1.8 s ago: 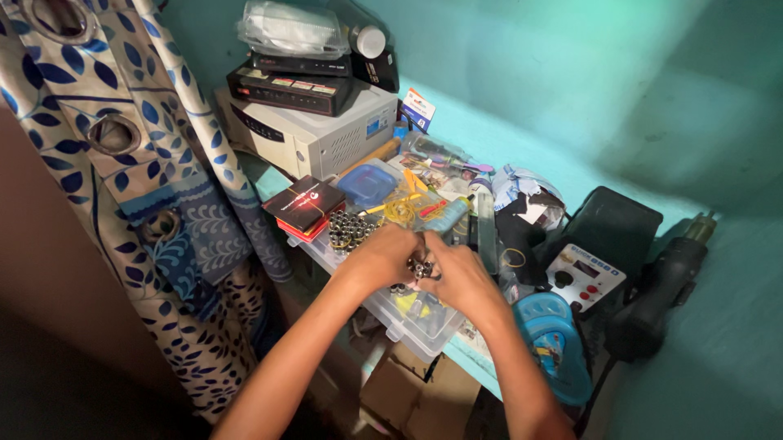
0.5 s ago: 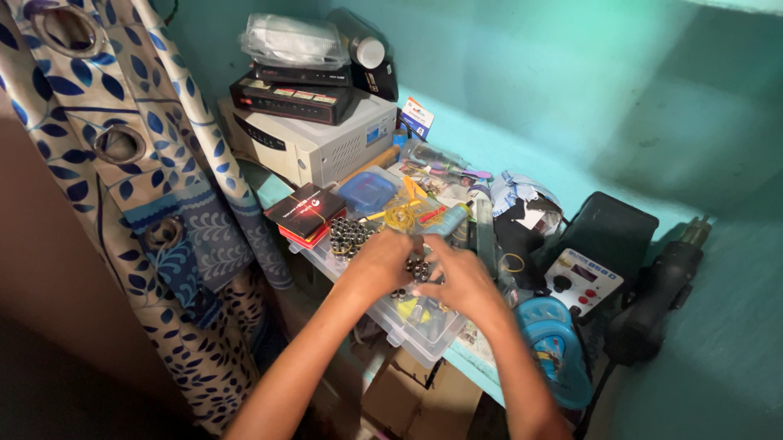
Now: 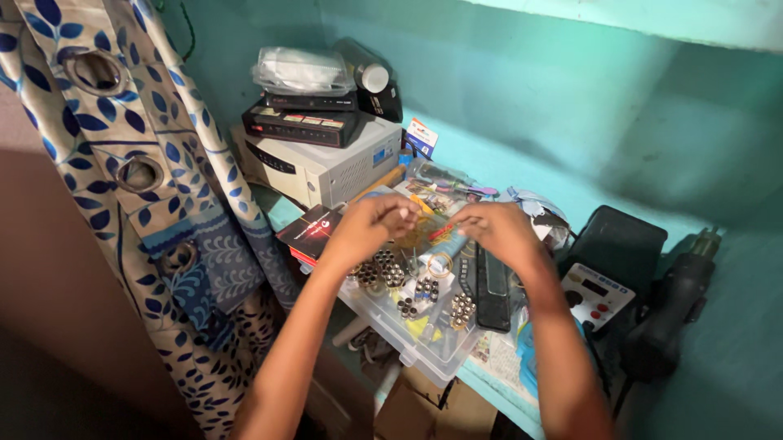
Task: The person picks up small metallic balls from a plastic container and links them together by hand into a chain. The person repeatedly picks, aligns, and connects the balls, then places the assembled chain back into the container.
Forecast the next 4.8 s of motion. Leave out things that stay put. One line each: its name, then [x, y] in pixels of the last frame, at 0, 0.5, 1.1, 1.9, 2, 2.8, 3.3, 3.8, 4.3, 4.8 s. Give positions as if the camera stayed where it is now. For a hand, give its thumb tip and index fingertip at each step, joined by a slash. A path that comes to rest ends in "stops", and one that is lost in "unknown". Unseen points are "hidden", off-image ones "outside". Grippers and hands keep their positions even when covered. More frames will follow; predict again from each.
neon yellow-green screwdriver: hidden hidden hidden hidden hidden [453, 184] [380, 165] [375, 188] [363, 201] [362, 211]
thin yellow rubber band: [422, 220] [385, 203] [407, 190] [399, 193] [401, 190] [396, 169] [383, 141] hidden hidden hidden
left hand: [404, 214]/[417, 211] [376, 196]/[386, 200] [419, 202]/[420, 190] [396, 198]/[401, 197] [401, 194]/[403, 194] [396, 173]/[399, 174] [395, 177]/[400, 174] [364, 203]/[374, 198] [363, 201]/[371, 197] [359, 208]/[369, 206]
right hand: [460, 230]/[454, 218] [450, 231]/[444, 225] [418, 194]/[415, 191] [444, 218]/[428, 207] [441, 228]/[423, 213] [440, 162]/[436, 164] [391, 133]/[391, 134] [407, 205]/[405, 207] [407, 192]/[392, 189] [442, 225]/[424, 214]

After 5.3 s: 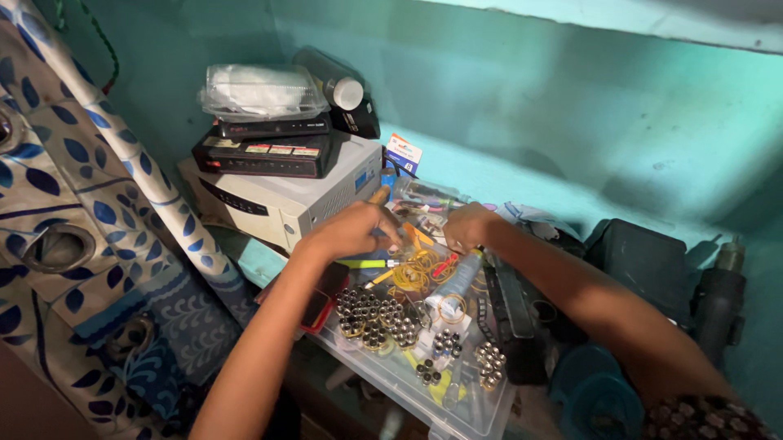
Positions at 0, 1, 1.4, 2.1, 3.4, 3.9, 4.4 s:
thin yellow rubber band: hidden hidden hidden hidden [397, 264] [405, 294] [404, 409]
left hand: [389, 247]/[402, 241] [411, 264]/[425, 263] [423, 251]/[430, 241] [423, 253]/[428, 246] [398, 265]/[399, 261] [399, 293]/[402, 290] [362, 404]/[367, 409]
right hand: [473, 253]/[465, 251] [467, 244]/[459, 243] [451, 233]/[439, 224] [473, 248]/[464, 245] [403, 237]/[391, 230] [419, 306]/[402, 287] [436, 425]/[410, 405]

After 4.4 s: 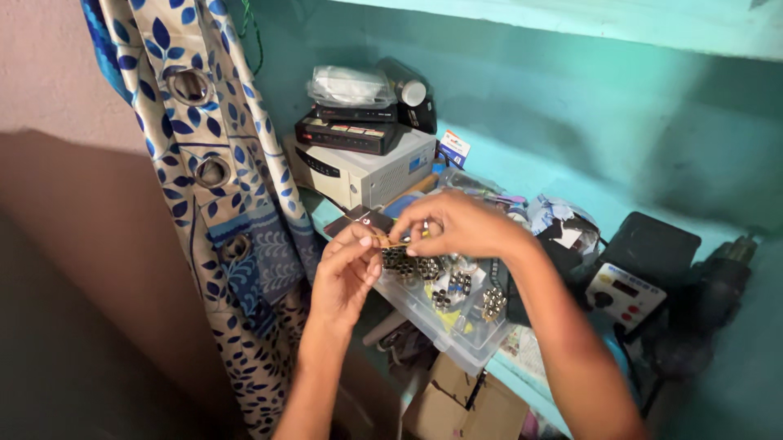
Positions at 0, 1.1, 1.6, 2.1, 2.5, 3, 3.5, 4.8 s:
small bundle of metal sockets: [442, 298] [442, 298] [442, 298] [442, 298] [442, 298] [442, 298] [427, 285] [427, 282]
thin yellow rubber band: [391, 244] [451, 310] [444, 322] [437, 334] [431, 283] [416, 269] [421, 270] [425, 282]
left hand: [365, 238]/[368, 243] [455, 361]/[451, 349] [439, 377]/[434, 367] [446, 337]/[439, 332] [426, 289]/[421, 285] [416, 273]/[399, 268] [416, 275]/[405, 272] [413, 287]/[424, 274]
right hand: [410, 254]/[396, 241] [489, 331]/[473, 290] [448, 382]/[446, 381] [447, 351]/[439, 317] [442, 307]/[442, 273] [433, 295]/[437, 269] [429, 293]/[428, 272] [426, 290]/[438, 279]

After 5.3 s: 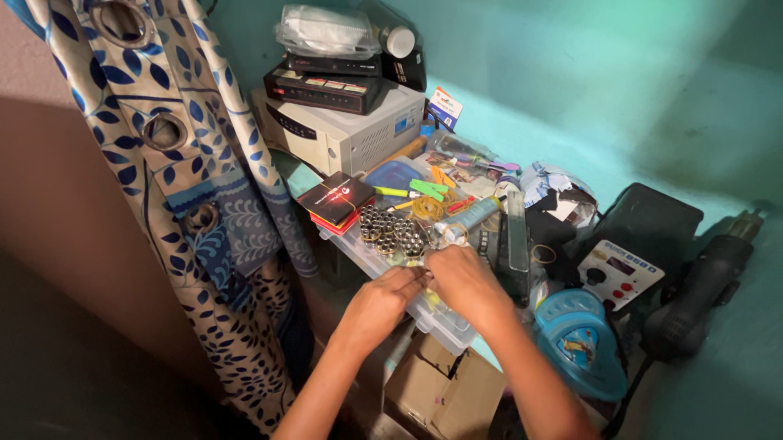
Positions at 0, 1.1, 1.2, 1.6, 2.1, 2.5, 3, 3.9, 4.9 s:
left hand: [403, 296]/[424, 277] [407, 297]/[425, 280] [416, 291]/[427, 273] [411, 287]/[409, 257] [414, 293]/[407, 263] [434, 288]/[423, 262] [435, 289]/[424, 261] [427, 282]/[426, 268] [411, 246]/[409, 238]
right hand: [433, 281]/[438, 275] [446, 282]/[438, 265] [438, 284]/[432, 261] [426, 287]/[428, 260] [493, 250]/[490, 231] [461, 276]/[438, 241] [442, 277]/[437, 260] [447, 280]/[439, 250] [470, 227]/[470, 227]

